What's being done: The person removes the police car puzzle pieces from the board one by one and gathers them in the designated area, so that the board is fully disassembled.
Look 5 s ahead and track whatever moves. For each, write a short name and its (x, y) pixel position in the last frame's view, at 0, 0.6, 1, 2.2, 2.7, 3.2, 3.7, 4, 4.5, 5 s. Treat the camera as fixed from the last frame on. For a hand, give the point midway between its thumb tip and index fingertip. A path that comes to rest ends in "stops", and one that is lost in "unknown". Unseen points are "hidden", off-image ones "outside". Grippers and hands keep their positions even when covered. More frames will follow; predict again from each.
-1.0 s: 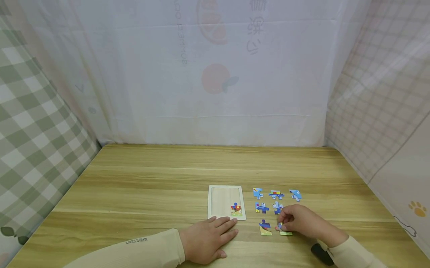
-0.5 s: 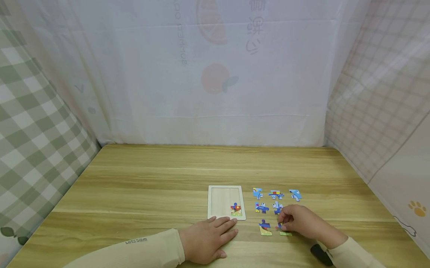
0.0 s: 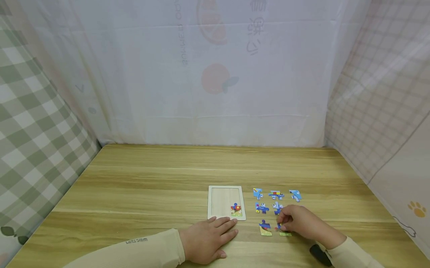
purple, red and yellow corner puzzle piece: (236, 210) (236, 210) (236, 210) (236, 209) (236, 209) (236, 209) (239, 205) (245, 202) (263, 202) (284, 208)
right hand: (285, 230) (275, 213) (259, 205) (241, 210) (240, 210) (242, 209) (242, 204) (249, 201) (267, 200) (288, 206)

